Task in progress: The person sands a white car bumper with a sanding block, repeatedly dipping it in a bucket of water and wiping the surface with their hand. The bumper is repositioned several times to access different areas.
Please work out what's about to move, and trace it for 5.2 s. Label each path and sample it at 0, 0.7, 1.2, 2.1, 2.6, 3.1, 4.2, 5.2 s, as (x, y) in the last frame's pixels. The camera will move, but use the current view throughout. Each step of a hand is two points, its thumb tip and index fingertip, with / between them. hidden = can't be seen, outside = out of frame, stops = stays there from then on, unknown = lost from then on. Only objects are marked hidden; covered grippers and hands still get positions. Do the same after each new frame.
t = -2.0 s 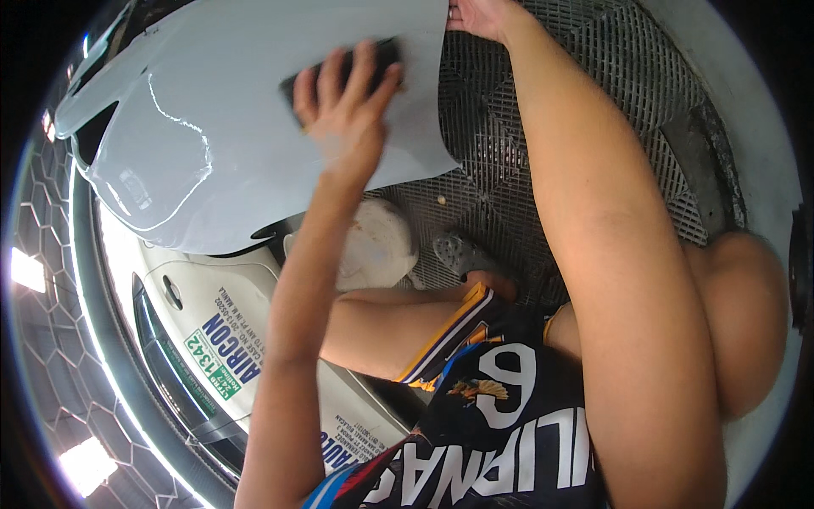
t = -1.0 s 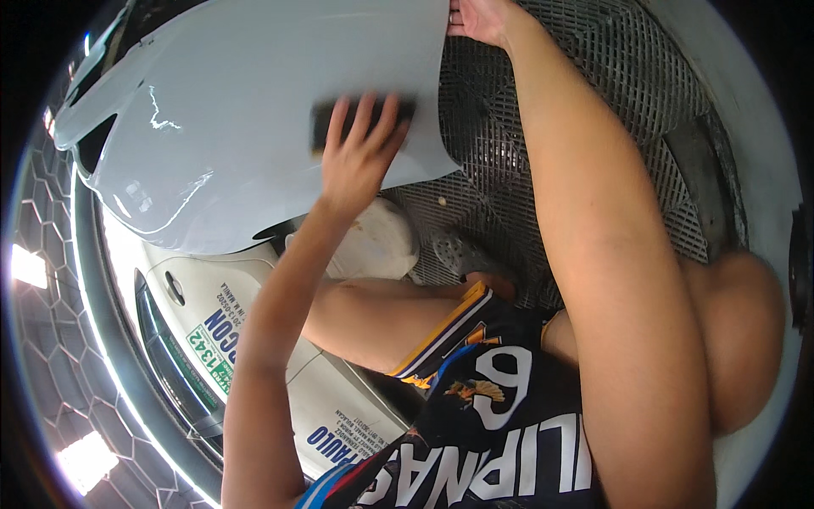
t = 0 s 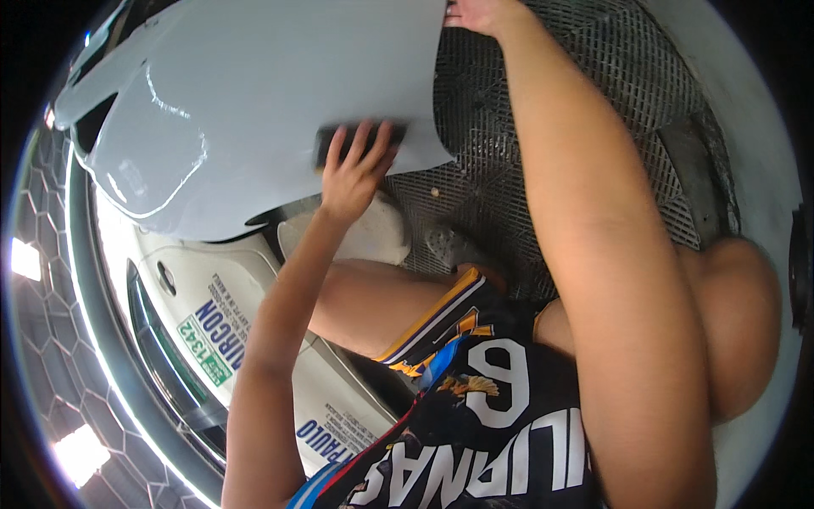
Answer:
black sanding block: (360, 143) (408, 149) (403, 160) (320, 243) (429, 221) hidden hidden (373, 239)
yellow sandpaper sheet: (320, 167) hidden hidden hidden (419, 220) hidden hidden (354, 235)
left hand: (381, 151)/(406, 131) (430, 160)/(439, 144) (418, 176)/(430, 151) (279, 250)/(303, 230) (384, 206)/(390, 204) (268, 237)/(277, 245) (401, 243)/(405, 246) (308, 222)/(325, 227)
right hand: outside outside outside outside outside (505, 30)/(507, 33) (504, 89)/(499, 89) (426, 146)/(424, 140)

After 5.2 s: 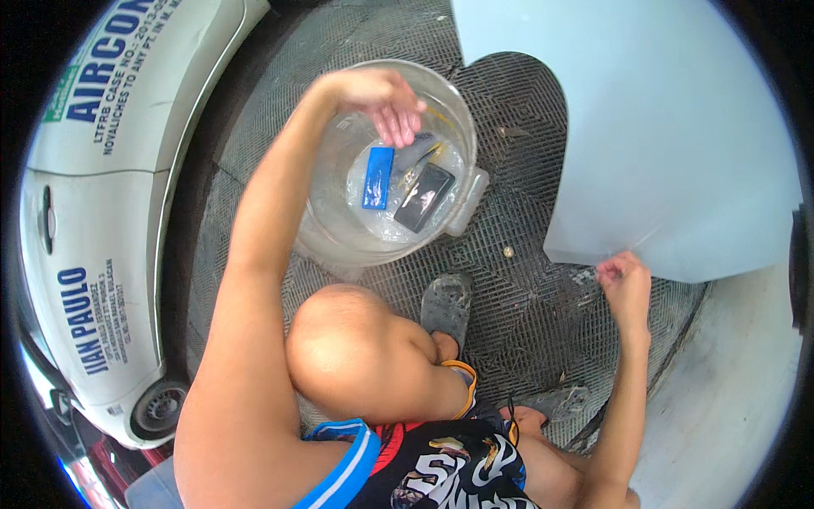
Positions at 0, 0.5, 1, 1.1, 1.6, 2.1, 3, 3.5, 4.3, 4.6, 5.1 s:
black sanding block: (424, 197) (424, 197) (424, 197) (424, 197) (418, 220) (588, 165) (694, 286) (676, 266) (704, 275) (708, 285) (703, 291)
yellow sandpaper sheet: (429, 157) (429, 157) (429, 157) (429, 157) (493, 173) (634, 231) (711, 327) (699, 317) (711, 313) stops
blue sanding block: (378, 178) (390, 169) (385, 139) (387, 142) (396, 153) hidden hidden hidden (694, 289) stops
left hand: (432, 110)/(418, 133) (410, 173)/(405, 150) (384, 141)/(401, 120) (386, 141)/(393, 138) (400, 138)/(405, 134) (507, 67)/(513, 94) (701, 305)/(697, 271) (683, 297)/(681, 251) (725, 254)/(702, 234) (730, 254)/(714, 227) (712, 286)/(712, 219)
right hand: (598, 270)/(604, 268) (582, 287)/(589, 287) (450, 180)/(440, 167) (438, 185)/(428, 171) (446, 222)/(438, 208) (577, 245)/(580, 189) (722, 315)/(703, 286) (704, 317)/(706, 287) (715, 295)/(714, 273) (715, 296)/(713, 273) (716, 300)/(707, 266)

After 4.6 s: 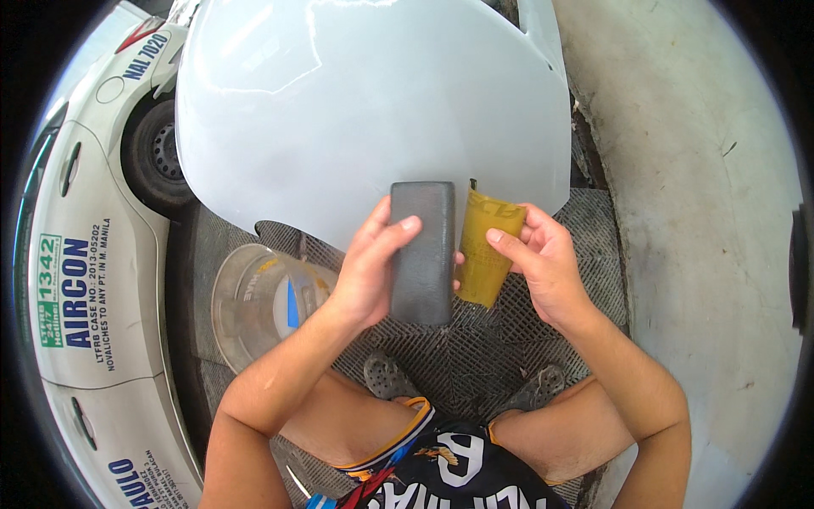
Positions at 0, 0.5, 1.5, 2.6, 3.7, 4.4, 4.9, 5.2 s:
black sanding block: (422, 252) (450, 251) (468, 232) (471, 260) (450, 333) (386, 158) (431, 87) (479, 239)
yellow sandpaper sheet: (490, 249) (490, 250) (509, 231) (483, 281) (460, 348) (588, 160) (547, 104) hidden
left hand: (419, 214)/(431, 196) (452, 240)/(440, 185) (436, 257)/(431, 209) (443, 299)/(462, 226) (444, 365)/(458, 324) (398, 192)/(356, 139) (377, 113)/(414, 69) (442, 248)/(483, 227)
right hand: (491, 232)/(487, 214) (491, 235)/(470, 219) (480, 236)/(479, 200) (473, 253)/(467, 228) (481, 259)/(511, 227) (617, 145)/(601, 126) (553, 87)/(537, 88) (549, 84)/(530, 84)

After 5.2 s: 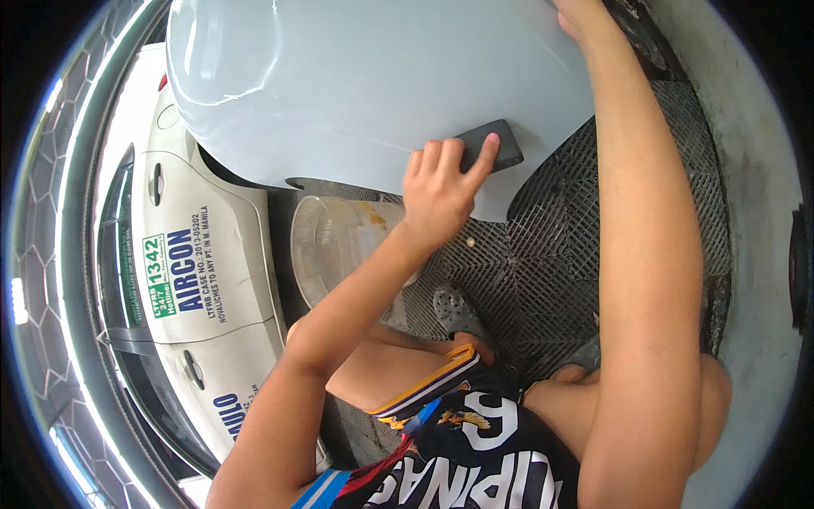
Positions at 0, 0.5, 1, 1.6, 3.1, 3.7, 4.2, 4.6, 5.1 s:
black sanding block: (481, 150) (209, 45) (515, 175) (514, 101) (209, 71) (180, 159) (422, 198) (219, 176) (288, 17)
left hand: (454, 168)/(489, 135) (236, 58)/(200, 33) (509, 195)/(536, 166) (499, 116)/(533, 82) (226, 96)/(199, 59) (214, 153)/(185, 157) (425, 207)/(436, 180) (227, 165)/(209, 168) (309, 52)/(273, 28)

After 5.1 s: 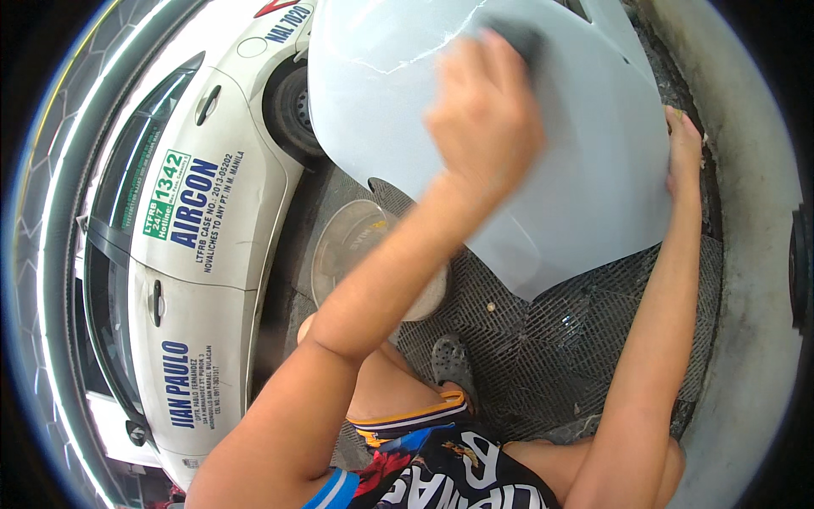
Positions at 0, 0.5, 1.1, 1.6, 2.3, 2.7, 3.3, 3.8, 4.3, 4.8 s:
black sanding block: (509, 53) (322, 40) (503, 50) (442, 134) (499, 138) (586, 221) (581, 251) (364, 217) (383, 277) (415, 299)
yellow sandpaper sheet: hidden (655, 114) (654, 110) (658, 111) (655, 108) hidden hidden hidden hidden (741, 191)
left hand: (502, 95)/(493, 52) (342, 25)/(305, 16) (474, 70)/(520, 56) (408, 143)/(452, 123) (474, 147)/(528, 135) (591, 242)/(614, 230) (580, 282)/(582, 272) (365, 237)/(368, 204) (376, 286)/(381, 274) (421, 286)/(431, 293)
right hand: (667, 107)/(655, 110) (660, 104)/(649, 108) (659, 102)/(651, 108) (665, 103)/(654, 107) (661, 101)/(652, 99) (649, 101)/(638, 105) (656, 99)/(649, 97) (690, 116)/(685, 114) (730, 133)/(735, 133) (745, 161)/(748, 172)

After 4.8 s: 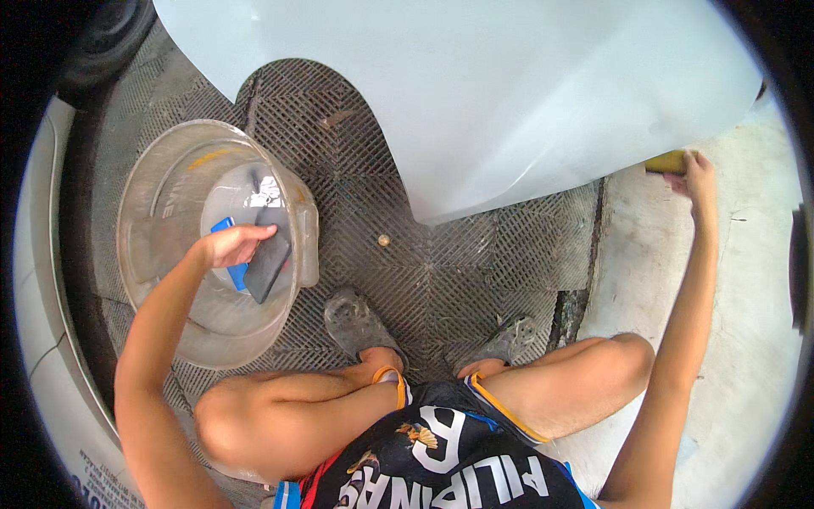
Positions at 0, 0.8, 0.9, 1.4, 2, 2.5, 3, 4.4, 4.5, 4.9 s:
black sanding block: (266, 255) (199, 205) (185, 194) (94, 105) hidden (470, 55) (627, 234) (683, 100) hidden hidden
yellow sandpaper sheet: (666, 163) (554, 276) (555, 274) (570, 240) (564, 252) (566, 254) (559, 254) (558, 261) (560, 260) (556, 252)
left hand: (273, 236)/(281, 238) (280, 254)/(279, 239) (279, 258)/(275, 241) (96, 85)/(96, 52) unknown
right hand: (683, 152)/(676, 153) (566, 272)/(570, 270) (566, 269)/(570, 267) (588, 236)/(591, 236) (581, 243)/(586, 244) (581, 244)/(585, 244) (574, 245)/(577, 244) (573, 252)/(575, 251) (573, 251)/(575, 251) (567, 245)/(567, 243)

